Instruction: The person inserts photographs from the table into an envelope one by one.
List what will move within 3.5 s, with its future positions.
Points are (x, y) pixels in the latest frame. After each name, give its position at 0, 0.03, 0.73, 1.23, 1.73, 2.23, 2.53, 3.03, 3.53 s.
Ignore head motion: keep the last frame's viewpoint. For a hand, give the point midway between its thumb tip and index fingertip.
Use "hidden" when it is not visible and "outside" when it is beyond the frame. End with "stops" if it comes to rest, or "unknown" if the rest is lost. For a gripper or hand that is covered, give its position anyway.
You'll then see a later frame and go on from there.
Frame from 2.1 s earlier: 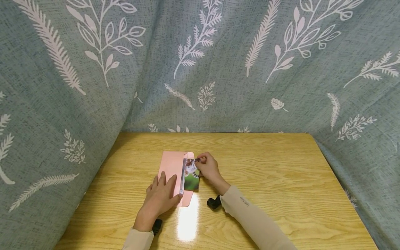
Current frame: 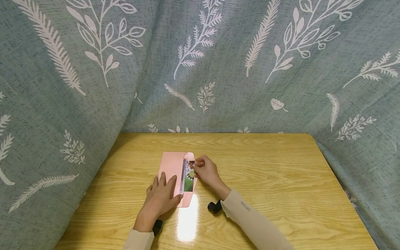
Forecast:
right hand: (189, 163) (190, 164) (192, 171) (190, 171) (186, 170) (182, 170) (181, 170) stops

